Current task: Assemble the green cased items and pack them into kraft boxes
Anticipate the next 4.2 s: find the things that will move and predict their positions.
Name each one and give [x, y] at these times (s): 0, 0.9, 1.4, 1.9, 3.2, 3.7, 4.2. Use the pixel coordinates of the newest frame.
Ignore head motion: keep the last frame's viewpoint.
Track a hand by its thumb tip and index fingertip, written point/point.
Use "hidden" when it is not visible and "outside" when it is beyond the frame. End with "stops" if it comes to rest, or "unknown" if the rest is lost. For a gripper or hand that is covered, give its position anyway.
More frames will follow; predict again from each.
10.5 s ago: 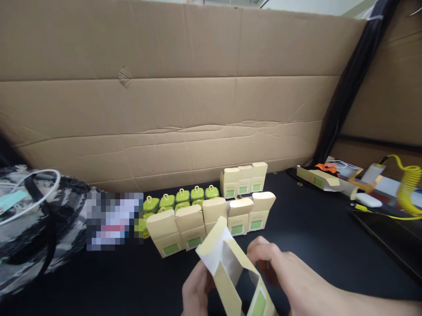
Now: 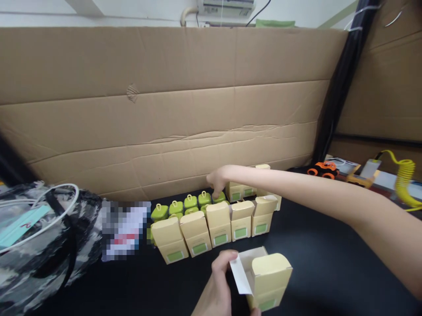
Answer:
kraft box with green label: [265, 279] [261, 274] [265, 286] [269, 286] [259, 266] [258, 266] [260, 271]
green cased item with loop: [218, 197] [210, 175] [241, 238] [261, 253] hidden hidden hidden
left hand: [252, 310]/[234, 256] [242, 297]/[255, 269] [247, 293]/[250, 255] [255, 297]/[243, 251] [249, 297]/[246, 248] [248, 295]/[239, 244] [250, 299]/[249, 250]
right hand: [208, 194]/[208, 189] [207, 182]/[207, 174] [253, 255]/[233, 216] [269, 269]/[254, 235] [261, 248]/[248, 244] [255, 244]/[247, 244] [257, 252]/[246, 246]

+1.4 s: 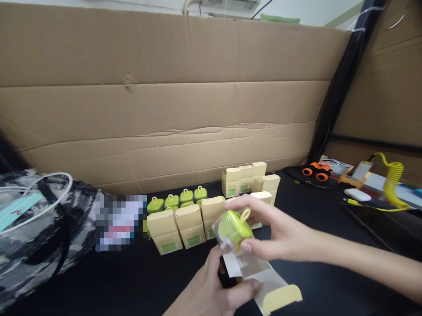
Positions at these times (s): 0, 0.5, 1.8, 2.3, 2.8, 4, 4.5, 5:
kraft box with green label: [254, 276] [258, 276] [249, 257] [248, 257] [250, 262] [272, 191] [276, 180] hidden
green cased item with loop: [233, 230] [251, 245] hidden hidden hidden hidden hidden hidden
left hand: [237, 283]/[241, 247] [244, 286]/[235, 243] [238, 286]/[237, 241] [238, 284]/[232, 237] [239, 288]/[240, 242] [238, 288]/[235, 242] [237, 290]/[240, 251] [237, 289]/[244, 255]
right hand: [243, 247]/[227, 209] [258, 260]/[246, 228] [252, 240]/[240, 236] [246, 237]/[239, 237] [248, 244]/[237, 239] [287, 192]/[282, 171] [273, 177]/[269, 174] [243, 219]/[237, 193]

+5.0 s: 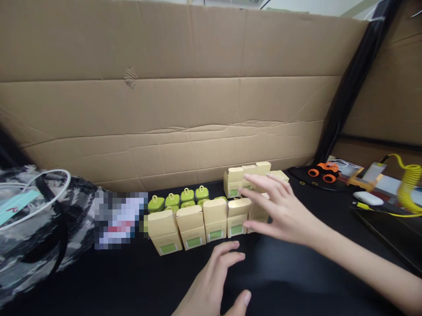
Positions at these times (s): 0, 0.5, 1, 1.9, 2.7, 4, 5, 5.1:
kraft box with green label: [237, 218] [251, 272] [248, 271] [249, 276] [248, 288] [246, 271] [248, 274] [247, 275]
green cased item with loop: [220, 198] [220, 198] [220, 198] [221, 200] [247, 260] hidden hidden hidden
left hand: [238, 295]/[246, 260] [230, 285]/[235, 249] [238, 309]/[228, 284] [250, 303]/[230, 244] [257, 310]/[230, 260] [241, 301]/[241, 271] [238, 291]/[240, 260] [240, 294]/[240, 258]
right hand: [246, 222]/[240, 194] [269, 302]/[254, 291] [271, 313]/[278, 278] [226, 208]/[218, 198] [268, 273]/[248, 242] outside/[252, 292] [254, 307]/[232, 241] [255, 299]/[232, 247]

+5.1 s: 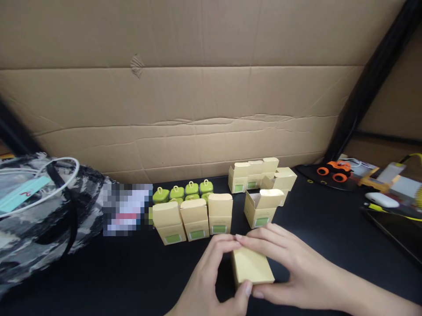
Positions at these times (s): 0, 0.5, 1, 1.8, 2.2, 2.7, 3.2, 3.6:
kraft box with green label: [253, 269] [311, 155] [297, 177] [300, 180] stops
kraft box with green label: [220, 214] [220, 214] [220, 214] [220, 214] [243, 269] [254, 278] [253, 282] [260, 290]
left hand: [243, 286]/[245, 252] [236, 277]/[241, 246] [235, 276]/[246, 255] [229, 277]/[244, 271] [235, 288]/[229, 259] [245, 295]/[243, 272] [233, 283]/[233, 285] [229, 279]/[245, 298]
right hand: [259, 292]/[237, 241] [307, 162]/[303, 144] [292, 185]/[282, 166] [225, 228]/[225, 192] [257, 264]/[252, 247] [275, 297]/[259, 264] [297, 307]/[258, 273] outside

